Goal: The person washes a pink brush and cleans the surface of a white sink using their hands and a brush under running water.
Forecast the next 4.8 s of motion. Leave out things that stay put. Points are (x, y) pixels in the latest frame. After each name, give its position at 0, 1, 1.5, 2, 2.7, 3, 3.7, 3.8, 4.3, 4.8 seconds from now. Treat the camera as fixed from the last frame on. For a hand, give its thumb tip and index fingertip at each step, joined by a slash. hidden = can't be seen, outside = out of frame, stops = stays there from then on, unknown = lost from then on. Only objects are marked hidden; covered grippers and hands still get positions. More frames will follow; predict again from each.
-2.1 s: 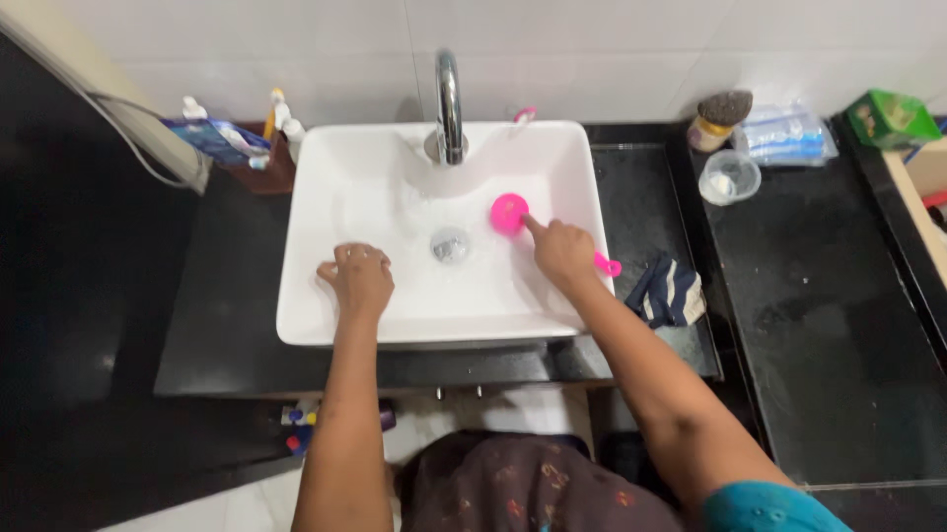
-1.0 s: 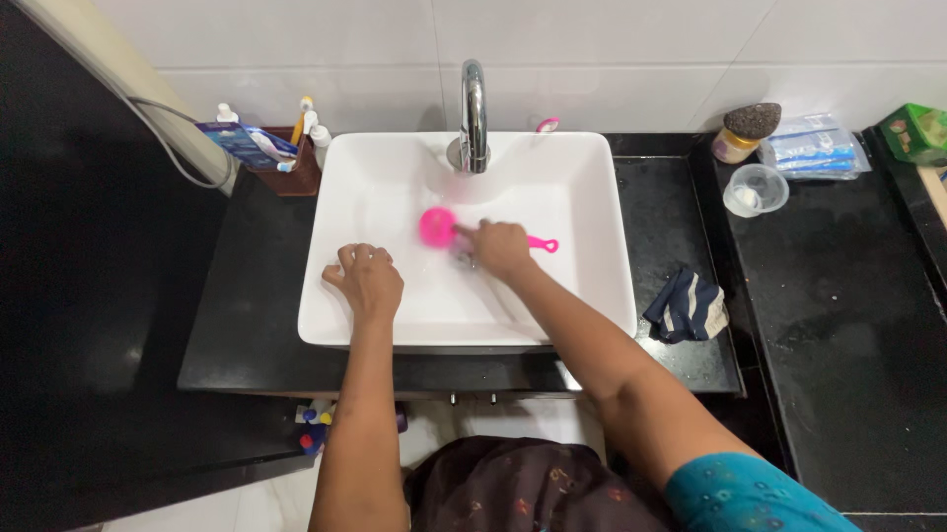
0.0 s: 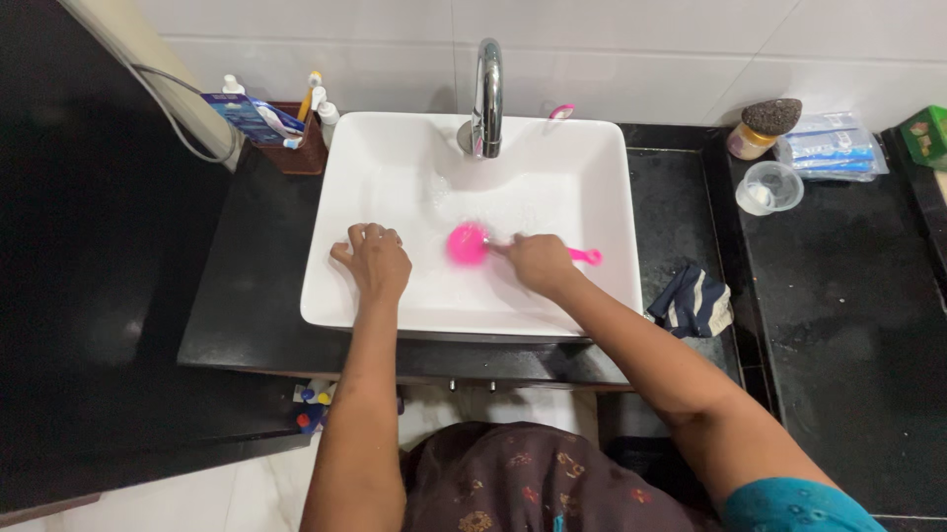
pink scrub brush: (487, 245) (541, 225) (521, 254) (552, 216) (481, 220) (442, 206) (553, 283) (501, 288) (554, 224) (478, 213)
right hand: (524, 248)/(496, 227) (561, 236)/(532, 222) (552, 269)/(526, 262) (555, 235)/(563, 240) (502, 235)/(486, 207) (463, 222)/(447, 196) (586, 285)/(548, 285) (523, 294)/(496, 282) (569, 236)/(550, 222) (505, 222)/(489, 211)

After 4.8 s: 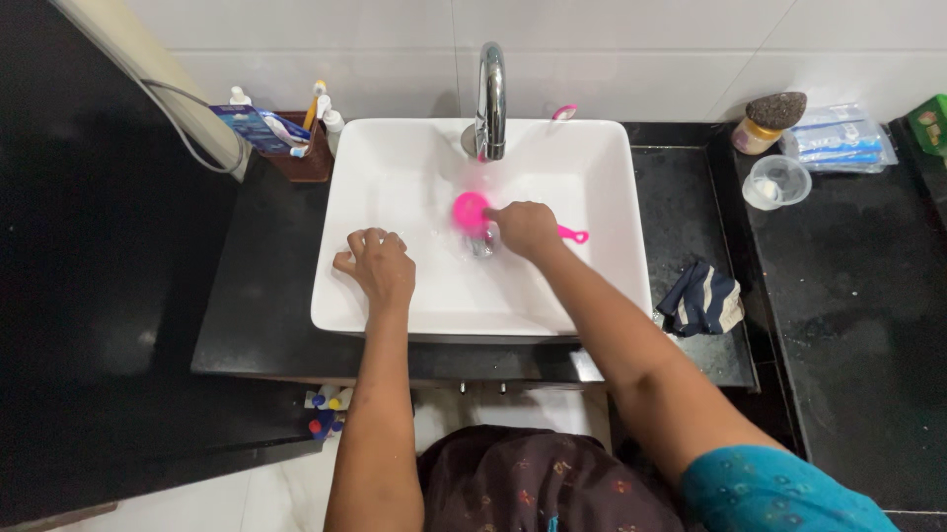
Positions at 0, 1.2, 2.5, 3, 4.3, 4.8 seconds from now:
pink scrub brush: (488, 216) (482, 271) (644, 274) (659, 291) (677, 289) (678, 318)
left hand: (396, 249)/(400, 250) (395, 247)/(400, 251) (395, 248)/(400, 252) (396, 259)/(402, 259) (512, 274)/(525, 276) (497, 262)/(507, 260)
right hand: (515, 224)/(499, 213) (509, 277)/(484, 261) (661, 283)/(667, 288) (699, 294)/(658, 286) (703, 302)/(677, 284) (726, 332)/(681, 306)

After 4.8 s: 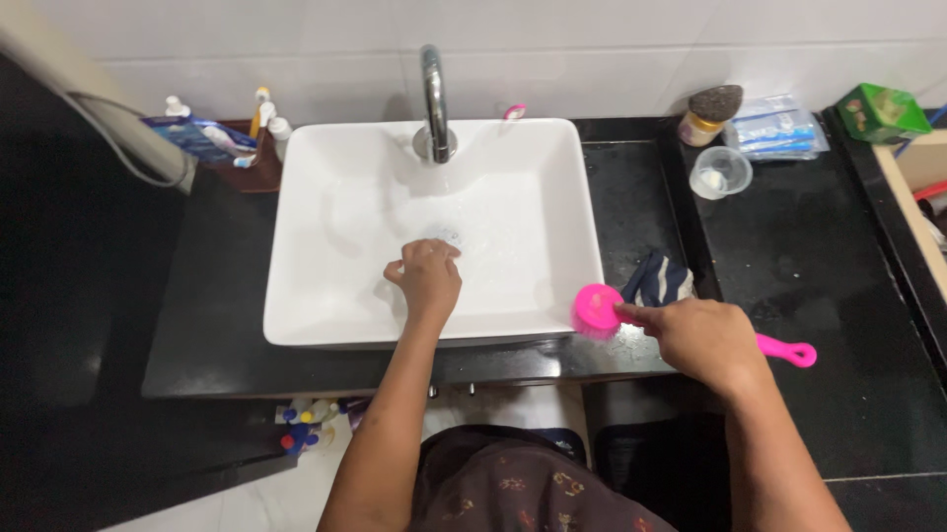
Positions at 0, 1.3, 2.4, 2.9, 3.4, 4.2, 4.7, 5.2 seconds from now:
pink scrub brush: (620, 313) (307, 226) (428, 184) (425, 259) (363, 220) (472, 289) (421, 254) (391, 196)
left hand: (448, 266)/(457, 264) (276, 262)/(265, 247) (291, 240)/(285, 246) (290, 239)/(282, 243) (285, 238)/(282, 243) (292, 238)/(280, 238) (300, 245)/(278, 233) (292, 248)/(274, 230)
right hand: (664, 325)/(622, 302) (346, 237)/(304, 222) (444, 211)/(435, 175) (453, 270)/(425, 246) (382, 232)/(357, 215) (504, 299)/(479, 288) (446, 263)/(427, 239) (400, 213)/(387, 183)

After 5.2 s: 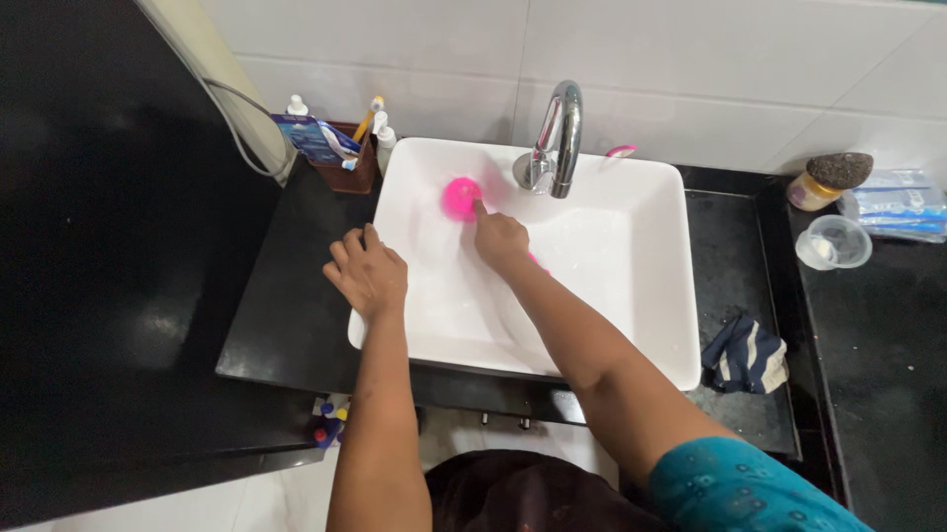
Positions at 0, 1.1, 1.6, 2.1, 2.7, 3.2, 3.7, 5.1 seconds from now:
pink scrub brush: (475, 208) (555, 305) (617, 303) (621, 306) (534, 267) (533, 281) (545, 255) (549, 275)
left hand: (380, 246)/(367, 226) (494, 248)/(497, 243) (508, 257)/(516, 258) (511, 272)/(515, 275) (484, 247)/(491, 232) (528, 229)/(541, 192) (467, 243)/(471, 218) (486, 260)/(500, 251)
right hand: (481, 227)/(473, 196) (570, 313)/(549, 295) (624, 308)/(618, 308) (637, 310)/(624, 303) (560, 284)/(536, 260) (565, 286)/(542, 259) (558, 283)/(547, 263) (579, 284)/(554, 266)

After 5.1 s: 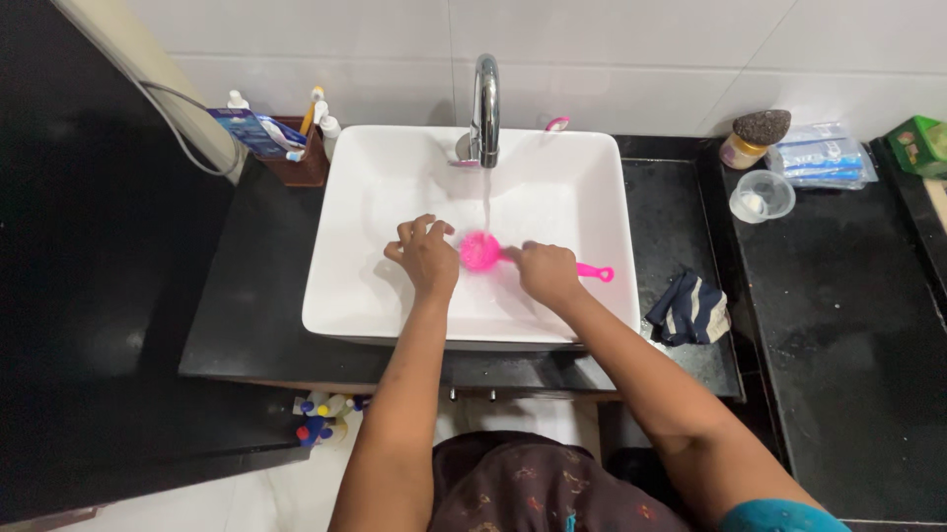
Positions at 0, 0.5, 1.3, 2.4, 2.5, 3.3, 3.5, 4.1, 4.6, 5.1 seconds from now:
pink scrub brush: (499, 254) (511, 232) (506, 223) (496, 237) (510, 252) (489, 225) (489, 236) (503, 244) (545, 210) (586, 186)
left hand: (438, 246)/(450, 236) (442, 249)/(453, 245) (440, 247)/(452, 245) (434, 249)/(446, 246) (435, 248)/(447, 245) (449, 248)/(458, 243) (450, 247)/(459, 245) (443, 252)/(460, 256) (444, 227)/(445, 208) (426, 186)/(424, 182)
right hand: (528, 260)/(502, 245) (527, 252)/(515, 237) (536, 244)/(517, 230) (527, 257)/(501, 238) (529, 260)/(507, 254) (516, 249)/(503, 232) (522, 247)/(505, 230) (533, 255)/(521, 237) (552, 237)/(552, 214) (581, 230)/(588, 198)

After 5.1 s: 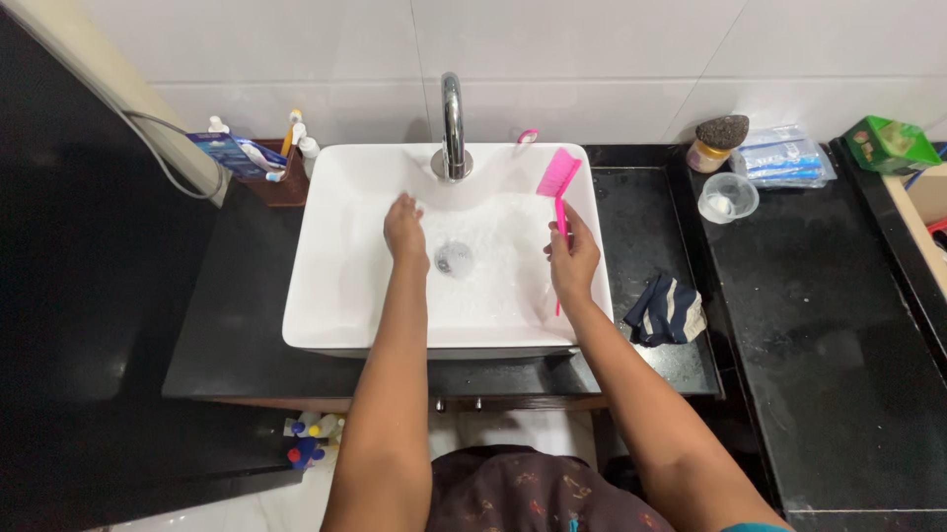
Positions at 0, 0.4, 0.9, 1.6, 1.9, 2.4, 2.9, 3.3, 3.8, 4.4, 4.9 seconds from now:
pink scrub brush: (559, 192) (539, 199) (536, 207) (536, 203) (536, 203) (535, 198) (423, 233) (508, 240) (369, 258) (452, 311) (520, 313)
left hand: (406, 198)/(405, 195) (491, 269)/(491, 268) (457, 251)/(434, 246) (445, 251)/(433, 244) (446, 251)/(435, 244) (466, 235)/(455, 236) (423, 264)/(418, 259) (503, 260)/(500, 258) (373, 272)/(370, 277) (438, 312)/(436, 317) (495, 309)/(492, 313)
right hand: (557, 235)/(563, 204) (547, 239)/(551, 208) (545, 243)/(548, 217) (542, 242)/(545, 218) (541, 240)/(544, 216) (548, 236)/(547, 208) (538, 265)/(542, 234) (569, 262)/(584, 219) (583, 264)/(577, 224) (579, 273)/(570, 231) (573, 252)/(590, 212)

